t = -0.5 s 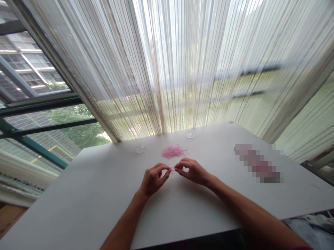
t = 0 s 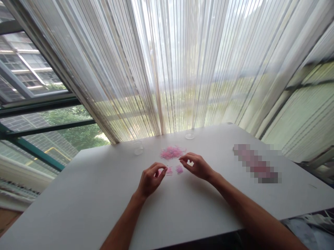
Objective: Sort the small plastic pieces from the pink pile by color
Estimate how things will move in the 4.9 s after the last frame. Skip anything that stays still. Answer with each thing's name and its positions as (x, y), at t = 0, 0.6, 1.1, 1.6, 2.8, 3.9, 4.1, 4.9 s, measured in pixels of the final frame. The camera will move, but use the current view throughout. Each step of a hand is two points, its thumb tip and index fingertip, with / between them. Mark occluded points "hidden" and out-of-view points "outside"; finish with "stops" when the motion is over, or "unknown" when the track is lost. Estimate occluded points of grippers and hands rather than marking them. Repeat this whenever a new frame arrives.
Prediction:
left hand: (166, 170)/(166, 170) (168, 171)/(169, 170) (163, 168)/(164, 168) (161, 167)/(162, 166) (164, 169)/(165, 168) (174, 153)/(174, 154) (173, 150)/(173, 150) (175, 155)/(175, 155)
right hand: (182, 162)/(180, 162) (176, 171)/(174, 169) (184, 157)/(183, 158) (187, 151)/(186, 152) (182, 166)/(181, 167) (190, 150)/(188, 152) stops

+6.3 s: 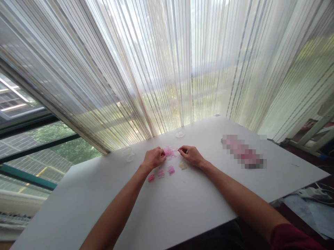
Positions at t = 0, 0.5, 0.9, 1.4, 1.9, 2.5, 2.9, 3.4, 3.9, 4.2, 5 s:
small pink plastic piece: hidden (165, 152) (169, 152) (171, 151) (174, 151) (162, 150) (158, 153) (164, 153) (158, 153) (161, 155) (166, 171)
left hand: (165, 156)/(164, 157) (163, 154)/(163, 154) (167, 153)/(166, 153) (168, 152)/(169, 152) (173, 153)/(174, 152) (160, 150)/(160, 151) (158, 154)/(158, 154) (163, 154)/(164, 155) (156, 153)/(157, 154) (160, 156)/(161, 154) (164, 174)/(165, 170)
right hand: (179, 151)/(177, 152) (179, 151)/(177, 152) (177, 151)/(175, 151) (176, 151)/(175, 152) (176, 152)/(174, 153) (177, 151)/(175, 152) (177, 152)/(176, 153) (177, 152)/(176, 153) (177, 151)/(176, 153) (175, 155)/(175, 157) (168, 170)/(168, 171)

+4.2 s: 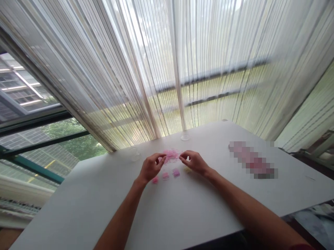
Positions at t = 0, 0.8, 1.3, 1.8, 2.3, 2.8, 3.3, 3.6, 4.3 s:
small pink plastic piece: (166, 157) (171, 173) (166, 175) (166, 177) hidden hidden hidden hidden hidden
left hand: (166, 158)/(167, 156) (169, 176)/(170, 172) (164, 176)/(166, 174) (164, 180)/(165, 179) (155, 174)/(156, 171) (156, 182)/(156, 181) (165, 180)/(166, 178) (165, 179)/(166, 178) (167, 178)/(167, 173)
right hand: (181, 158)/(180, 160) (173, 173)/(173, 173) (177, 166)/(176, 168) (181, 160)/(180, 161) stops

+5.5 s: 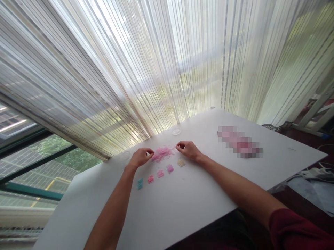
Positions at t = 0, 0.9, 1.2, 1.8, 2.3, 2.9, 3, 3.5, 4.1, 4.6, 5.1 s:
small pink plastic piece: hidden (156, 155) (161, 169) (163, 175) (163, 175) (164, 175) (161, 176) hidden hidden hidden hidden
left hand: (153, 154)/(153, 154) (154, 156)/(155, 155) (160, 171)/(161, 170) (162, 179)/(164, 176) (161, 179)/(163, 177) (160, 178)/(162, 177) (156, 177)/(158, 176) (147, 177)/(149, 176) (159, 176)/(161, 174) (162, 178)/(163, 174) (161, 178)/(163, 175)
right hand: (177, 147)/(176, 149) (175, 149)/(175, 151) (165, 171)/(164, 168) (166, 176)/(164, 177) (168, 176)/(167, 177) (168, 175)/(166, 175) (168, 171)/(166, 171) (174, 155)/(173, 157) (168, 170)/(165, 167) (167, 174)/(167, 175) (167, 174)/(166, 176)

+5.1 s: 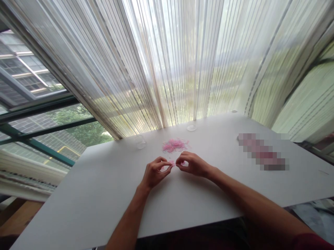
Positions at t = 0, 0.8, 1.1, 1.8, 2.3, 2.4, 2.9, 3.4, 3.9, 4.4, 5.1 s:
left hand: (172, 167)/(173, 165) (175, 166)/(177, 165) (179, 167)/(180, 167) (168, 160)/(168, 159) (165, 158)/(165, 158) (164, 157)/(164, 157) (170, 143)/(173, 140) (191, 145)/(192, 142) (185, 141)/(188, 139) (172, 138)/(173, 137) (170, 141)/(172, 142)
right hand: (178, 165)/(177, 167) (185, 156)/(184, 157) (187, 153)/(186, 154) (181, 167)/(178, 161) (182, 163)/(179, 159) (185, 154)/(182, 151) (193, 142)/(191, 142) (199, 137)/(196, 137) stops

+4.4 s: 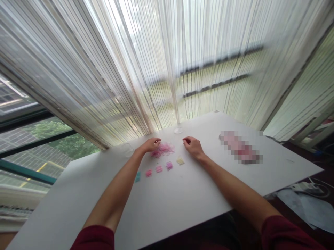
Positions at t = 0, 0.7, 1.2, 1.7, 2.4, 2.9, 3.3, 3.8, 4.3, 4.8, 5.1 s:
small purple-pink plastic piece: hidden hidden (159, 145) (162, 143) (172, 145) (164, 145) (164, 163) (164, 164) stops
left hand: (160, 142)/(161, 141) (158, 146)/(160, 146) (156, 146)/(159, 146) (160, 144)/(162, 144) (168, 147)/(172, 147) (163, 147)/(165, 146) (163, 166)/(163, 161) (162, 167)/(163, 165) stops
right hand: (185, 141)/(182, 141) (184, 141)/(181, 141) (184, 142)/(182, 142) (179, 143)/(177, 143) (175, 146)/(174, 147) (175, 146)/(175, 147) (164, 164)/(165, 164) (166, 166)/(167, 167) stops

